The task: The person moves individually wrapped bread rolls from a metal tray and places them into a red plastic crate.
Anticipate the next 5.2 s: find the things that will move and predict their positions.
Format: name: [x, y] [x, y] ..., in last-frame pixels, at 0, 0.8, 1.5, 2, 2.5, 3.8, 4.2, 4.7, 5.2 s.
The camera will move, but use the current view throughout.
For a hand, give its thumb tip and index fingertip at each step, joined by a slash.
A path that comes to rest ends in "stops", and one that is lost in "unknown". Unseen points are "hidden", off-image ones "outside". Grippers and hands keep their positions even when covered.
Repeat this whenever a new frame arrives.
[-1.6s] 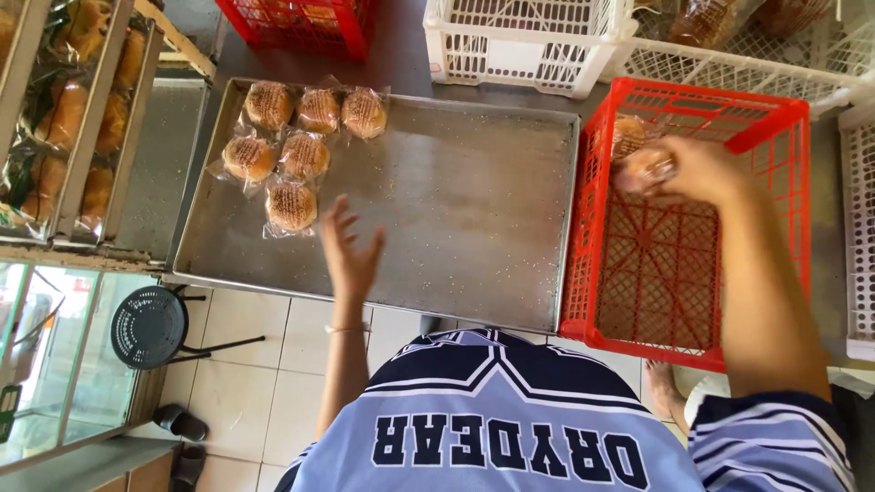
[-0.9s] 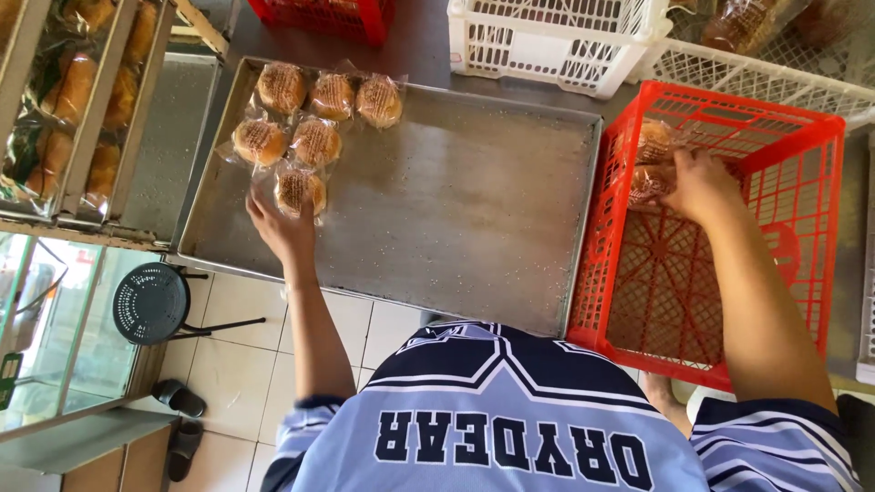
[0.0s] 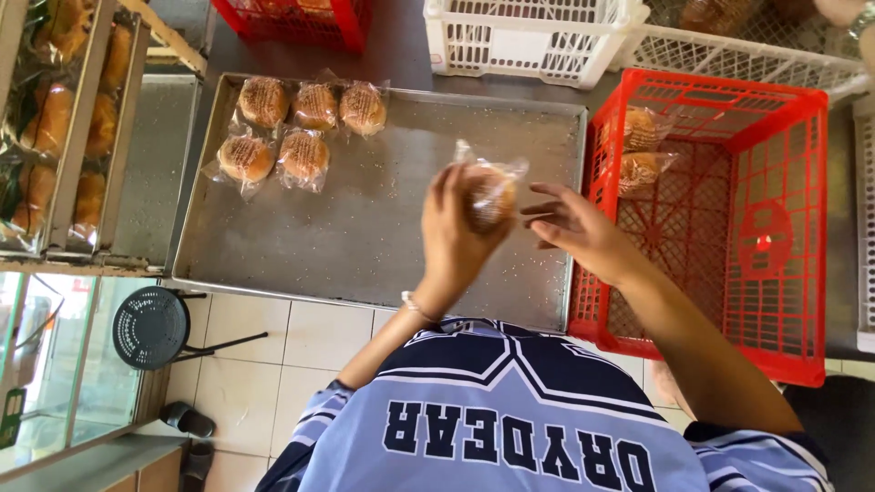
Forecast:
wrapped bread roll: [488, 194] [643, 199] [634, 203] [642, 202] hidden [638, 208] stops
wrapped bread roll: [304, 154] [304, 154] [304, 154] [307, 152] [452, 173] [576, 241] [553, 237] [560, 274] [694, 248]
left hand: [511, 221]/[462, 162] [384, 197]/[345, 165] [309, 162]/[264, 152] [332, 160]/[279, 131] [462, 193]/[437, 143] [546, 313]/[555, 238] [528, 272]/[519, 212] [527, 286]/[535, 241] [490, 254]/[492, 210]
right hand: [537, 230]/[528, 193] [647, 228]/[644, 181] [648, 220]/[649, 171] [653, 215]/[658, 168] [609, 222]/[610, 191] [586, 277]/[632, 221] [555, 284]/[589, 261] [572, 296]/[593, 245] [759, 237]/[753, 230]

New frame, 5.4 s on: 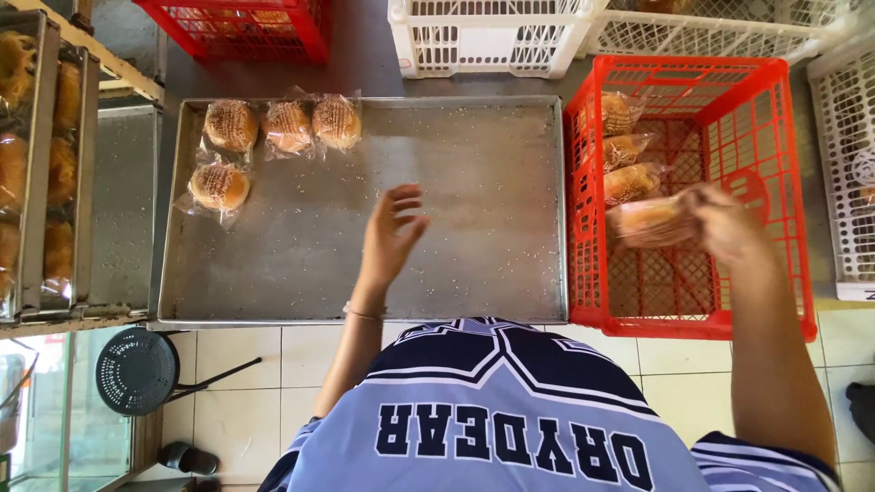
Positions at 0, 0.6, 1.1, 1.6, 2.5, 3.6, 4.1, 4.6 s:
wrapped bread roll: [654, 221] [619, 217] stops
wrapped bread roll: [336, 122] [336, 122] [336, 122] [336, 122] [485, 145] [622, 268] [630, 263] [617, 262]
left hand: [427, 220]/[415, 190] [399, 214]/[391, 200] [391, 214]/[384, 200] [320, 139]/[307, 126] [491, 163]/[460, 119] [604, 231]/[606, 185] [403, 197]/[384, 171] [329, 132]/[280, 104]
right hand: [694, 199]/[685, 196] [644, 199]/[641, 209] [657, 178]/[643, 192] [704, 166]/[691, 175] [617, 282]/[616, 258] [632, 291]/[618, 250] [638, 282]/[662, 244] [644, 277]/[675, 253]

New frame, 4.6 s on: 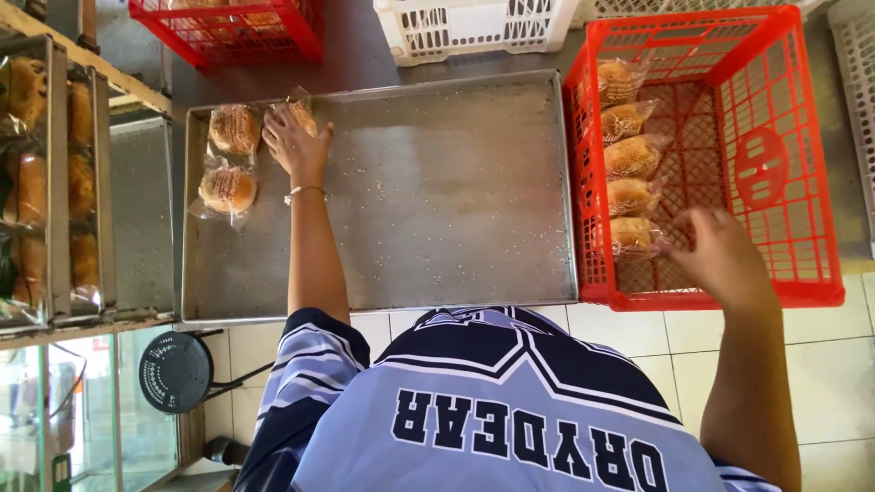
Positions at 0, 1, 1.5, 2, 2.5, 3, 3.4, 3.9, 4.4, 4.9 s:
wrapped bread roll: [295, 123] [660, 207] [645, 280] [628, 278] [630, 279] [622, 271] stops
wrapped bread roll: [227, 189] [227, 189] [227, 189] [227, 189] [227, 189] [218, 190] [237, 195] [382, 215] [399, 216] [549, 178]
left hand: [328, 128]/[278, 104] [632, 274]/[644, 198] [540, 196]/[536, 156] [390, 198]/[365, 179] [234, 236]/[210, 223] [217, 181]/[177, 177] [261, 209]/[204, 181] [339, 199]/[329, 189] [373, 204]/[371, 197] [510, 177]/[509, 167]
right hand: [652, 250]/[684, 223] [634, 224]/[681, 184] [649, 288]/[634, 258] [627, 277]/[631, 280] [646, 276]/[675, 262] [660, 245]/[668, 247] [672, 246]/[674, 241] [673, 248]/[677, 244] [639, 233]/[645, 234] [626, 247]/[644, 179]

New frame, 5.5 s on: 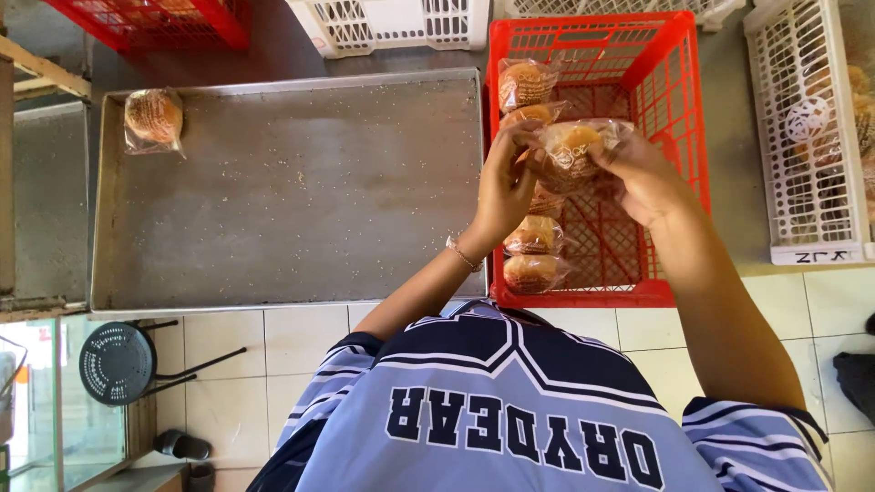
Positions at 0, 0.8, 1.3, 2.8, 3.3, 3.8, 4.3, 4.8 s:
wrapped bread roll: [577, 150] [607, 70] [587, 79] hidden [590, 73] stops
wrapped bread roll: [153, 115] [153, 115] [153, 115] [153, 115] [151, 126] [257, 76] [466, 81] [636, 94]
left hand: [540, 151]/[537, 141] [544, 162]/[543, 132] [538, 163]/[537, 136] [144, 150]/[138, 145] [172, 134]/[111, 114] [266, 96]/[213, 48] [470, 128]/[440, 44] [557, 118]/[555, 79]
right hand: [597, 148]/[583, 132] [625, 51]/[654, 43] [614, 63]/[632, 63] [378, 46]/outside [329, 103]/[323, 71] [385, 117]/[385, 95] [467, 111]/[493, 64] [616, 124]/[664, 97]

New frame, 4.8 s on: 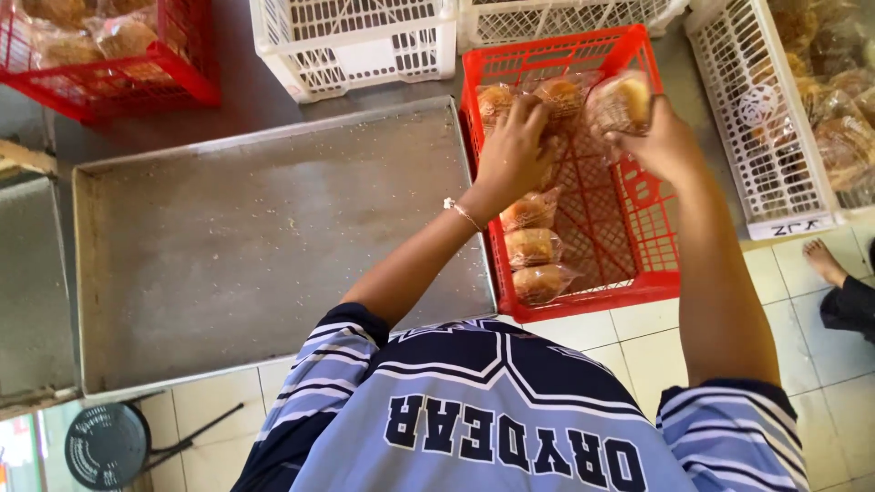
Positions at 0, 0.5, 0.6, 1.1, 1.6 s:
wrapped bread roll: [619, 107] [577, 127] [577, 124] [574, 125] [588, 125]
left hand: [556, 141]/[550, 106] [556, 168]/[576, 123] [556, 176]/[563, 142] [557, 179]/[556, 155] [392, 153]/[391, 130]
right hand: [606, 137]/[645, 107] [600, 137]/[582, 115] [604, 134]/[584, 112] [598, 131]/[599, 116] [511, 169]/[509, 113]

